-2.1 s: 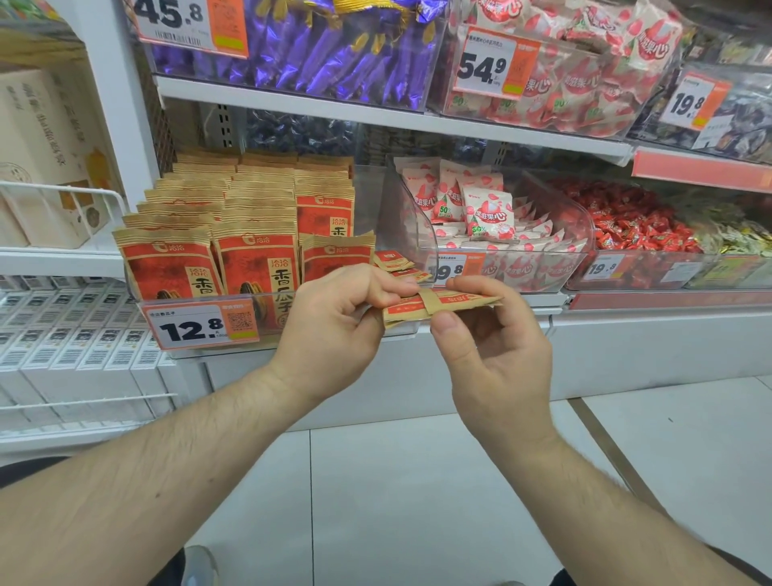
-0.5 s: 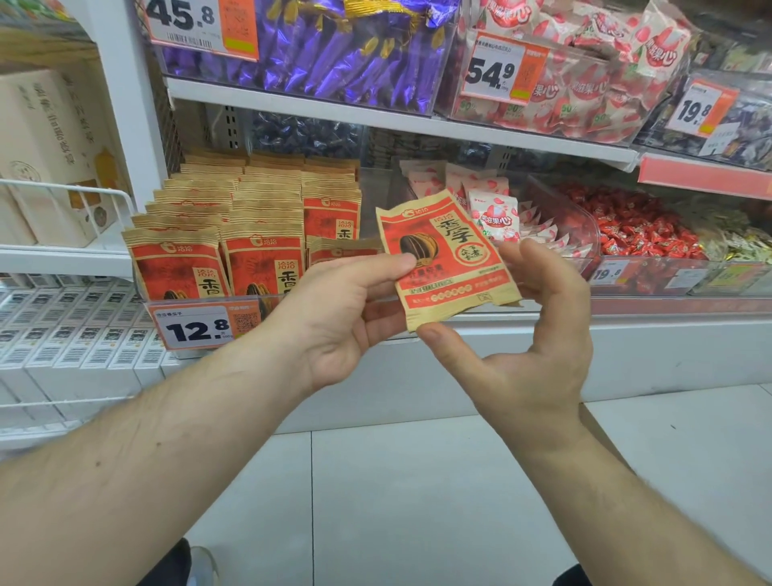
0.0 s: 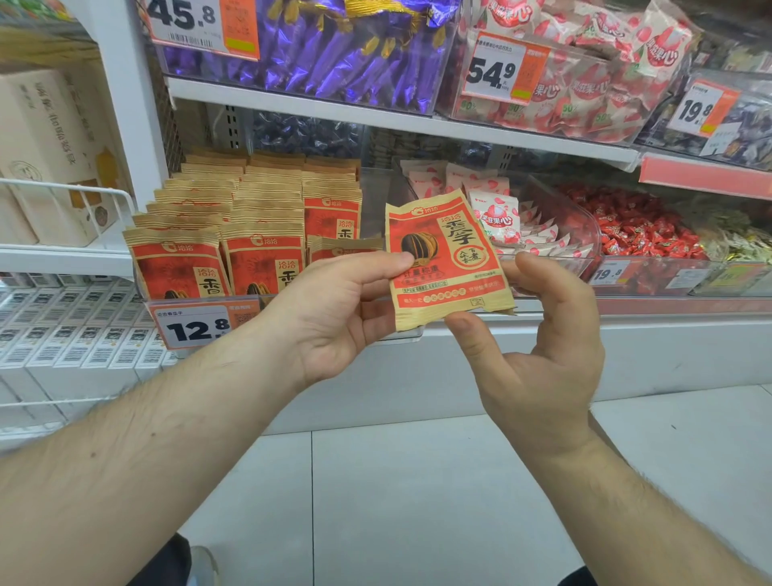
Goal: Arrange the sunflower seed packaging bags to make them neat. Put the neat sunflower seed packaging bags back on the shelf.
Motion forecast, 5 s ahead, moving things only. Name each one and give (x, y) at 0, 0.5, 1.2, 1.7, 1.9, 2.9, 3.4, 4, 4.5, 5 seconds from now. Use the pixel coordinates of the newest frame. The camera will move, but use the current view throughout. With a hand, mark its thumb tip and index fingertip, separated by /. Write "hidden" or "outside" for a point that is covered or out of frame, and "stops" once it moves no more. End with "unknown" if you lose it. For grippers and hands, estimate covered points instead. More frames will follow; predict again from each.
stack of red and tan sunflower seed bags: (445, 259) (437, 258) (458, 152) (351, 222) (341, 233) (332, 223) stops
stack of red and tan sunflower seed bags: hidden hidden hidden hidden hidden (340, 235) (389, 162) (431, 284) (434, 351) (442, 356)
left hand: (415, 262)/(425, 263) (407, 267)/(423, 261) (333, 268)/(334, 232) (319, 268)/(335, 255) (317, 269)/(334, 260) (328, 255)/(333, 249) (327, 255)/(332, 250) (318, 246)/(340, 237) (417, 374)/(417, 344) (420, 378)/(420, 352)
right hand: (467, 303)/(523, 254) (464, 310)/(506, 262) (465, 173)/(466, 163) (361, 211)/(347, 208) (351, 224)/(340, 233) (347, 236)/(339, 230) (419, 155)/(414, 146) (489, 216)/(453, 228) (481, 274)/(450, 297) (484, 286)/(459, 319)

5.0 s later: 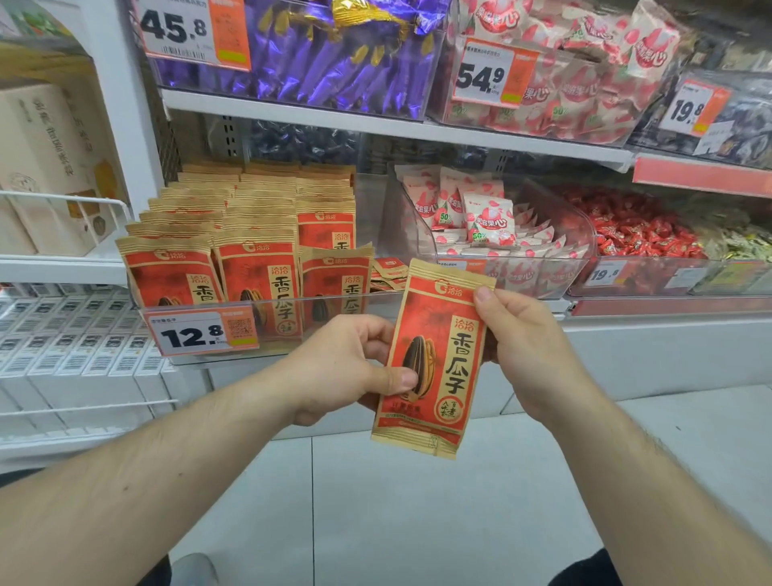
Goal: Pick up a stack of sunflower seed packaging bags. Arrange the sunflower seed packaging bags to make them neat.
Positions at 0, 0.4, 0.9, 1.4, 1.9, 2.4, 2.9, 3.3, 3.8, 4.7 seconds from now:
stack of red and tan sunflower seed bags: (434, 359) (431, 343) (417, 317) (411, 308) (417, 328) (419, 376) (426, 379) (422, 368) (412, 342) (414, 307)
left hand: (412, 381)/(413, 355) (411, 363)/(415, 343) (399, 335)/(409, 318) (393, 319)/(408, 312) (441, 295)/(404, 301) (452, 368)/(420, 343) (440, 326)/(440, 329) (434, 312)/(439, 318) (421, 288)/(428, 291) (393, 263)/(391, 280)
right hand: (475, 288)/(451, 322) (464, 300)/(440, 327) (452, 310)/(432, 340) (431, 348)/(420, 325) (409, 406)/(400, 294) (438, 313)/(430, 336) (445, 315)/(433, 325) (432, 345)/(421, 321) (419, 408)/(406, 310) (396, 400)/(433, 275)

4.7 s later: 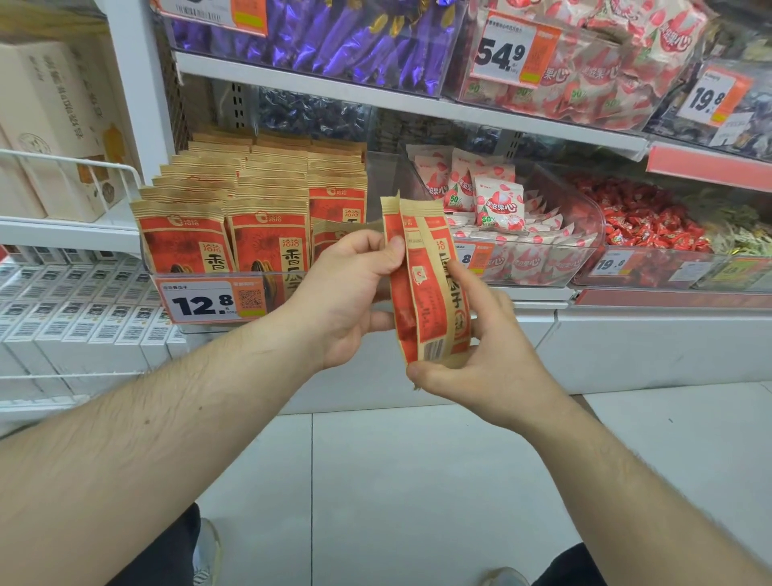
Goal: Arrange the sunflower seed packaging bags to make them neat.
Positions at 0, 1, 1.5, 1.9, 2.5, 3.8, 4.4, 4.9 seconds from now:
stack of red and tan sunflower seed bags: (426, 282) (444, 346) (447, 338) (446, 328) (439, 315) (423, 319) (438, 356) (436, 350)
left hand: (406, 238)/(405, 254) (425, 320)/(413, 326) (424, 304)/(415, 310) (420, 293)/(410, 300) (409, 280)/(401, 288) (436, 274)/(408, 278) (460, 311)/(447, 310) (450, 297)/(438, 299)
right hand: (405, 371)/(445, 252) (494, 279)/(473, 303) (493, 278)/(469, 299) (484, 284)/(463, 301) (469, 299)/(454, 301) (408, 387)/(403, 270) (467, 288)/(456, 334) (448, 312)/(438, 319)

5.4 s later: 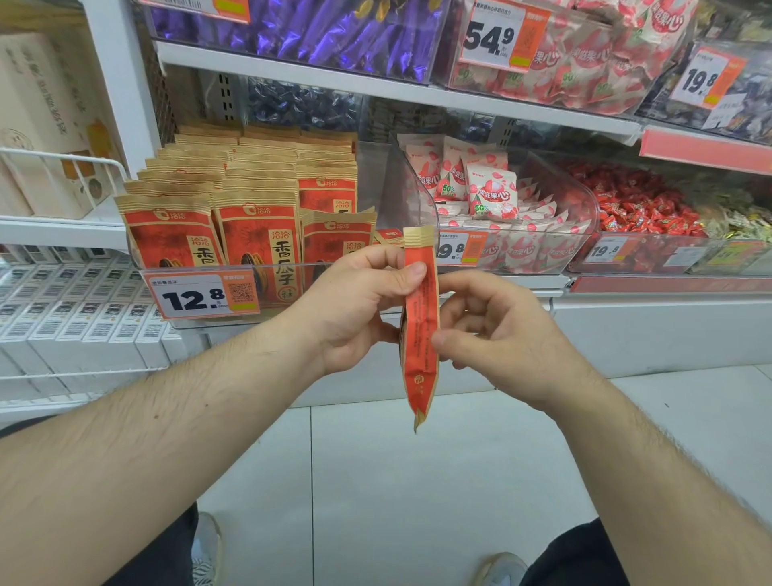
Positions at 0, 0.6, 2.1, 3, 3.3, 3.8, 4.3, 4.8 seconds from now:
stack of red and tan sunflower seed bags: (420, 326) (417, 306) (417, 273) (454, 272) (453, 271) (452, 280) (440, 241) (437, 238)
left hand: (430, 269)/(417, 275) (416, 251)/(415, 251) (392, 256)/(371, 264) (392, 275)/(399, 278) (395, 269)/(402, 271) (432, 309)/(430, 272) (414, 244)/(418, 246) (406, 237)/(414, 242)
right hand: (426, 341)/(416, 290) (426, 396)/(408, 262) (403, 330)/(486, 225) (456, 283)/(470, 242) (488, 276)/(469, 248) (512, 239)/(474, 264) (436, 300)/(505, 224) (435, 291)/(486, 234)

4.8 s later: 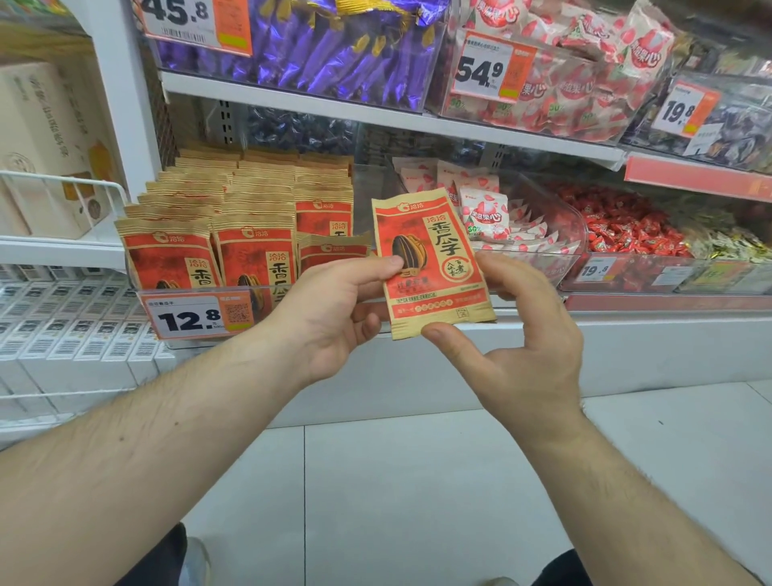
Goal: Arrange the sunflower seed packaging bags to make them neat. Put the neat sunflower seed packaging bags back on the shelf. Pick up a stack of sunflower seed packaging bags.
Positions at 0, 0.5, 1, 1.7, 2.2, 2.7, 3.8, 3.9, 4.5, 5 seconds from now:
stack of red and tan sunflower seed bags: (431, 262) (429, 263) (452, 274) (345, 204) (330, 234) (328, 225) stops
stack of red and tan sunflower seed bags: hidden hidden hidden hidden hidden (334, 229) (415, 206) (411, 244) (431, 347) (426, 320)
left hand: (401, 261)/(409, 266) (396, 263)/(409, 267) (354, 224)/(367, 234) (315, 257)/(315, 252) (317, 256)/(316, 249) (315, 260)/(313, 249) (299, 233)/(309, 220) (309, 238)/(331, 232) (417, 363)/(421, 341) (408, 333)/(415, 312)
right hand: (429, 315)/(477, 260) (444, 314)/(480, 259) (484, 266)/(477, 264) (365, 192)/(354, 194) (335, 242)/(328, 241) (335, 183)/(344, 212) (480, 169)/(459, 170) (475, 190)/(451, 203) (477, 268)/(454, 306) (460, 288)/(441, 321)

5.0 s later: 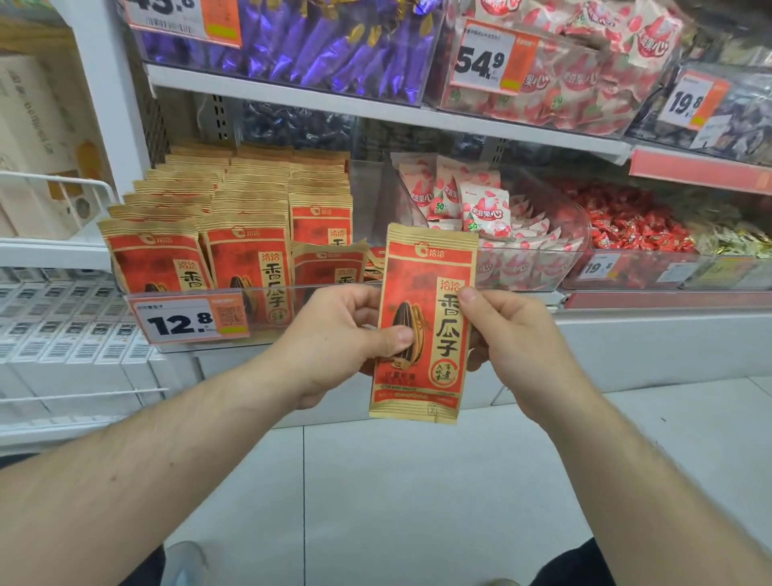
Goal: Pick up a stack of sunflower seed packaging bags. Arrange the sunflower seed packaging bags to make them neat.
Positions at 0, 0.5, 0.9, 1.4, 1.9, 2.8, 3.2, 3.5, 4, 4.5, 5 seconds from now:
stack of red and tan sunflower seed bags: (425, 324) (408, 303) (404, 301) (404, 319) (397, 369) (417, 385) (410, 371) (402, 347) (397, 335) (391, 325) (403, 301)
left hand: (407, 337)/(413, 315) (395, 314)/(398, 297) (390, 305)/(400, 297) (409, 299)/(388, 301) (430, 340)/(408, 336) (432, 332)/(432, 328) (422, 319)/(422, 324) (412, 295)/(421, 293) (411, 287)/(415, 273) (396, 271)/(408, 274) (387, 282)/(388, 289)
right hand: (460, 290)/(440, 324) (446, 316)/(428, 340) (432, 347)/(427, 333) (389, 405)/(400, 276) (434, 319)/(417, 331) (427, 324)/(427, 327) (424, 354)/(418, 329) (408, 394)/(403, 315) (413, 417)/(395, 303) (405, 404)/(397, 289) (383, 381)/(437, 254)

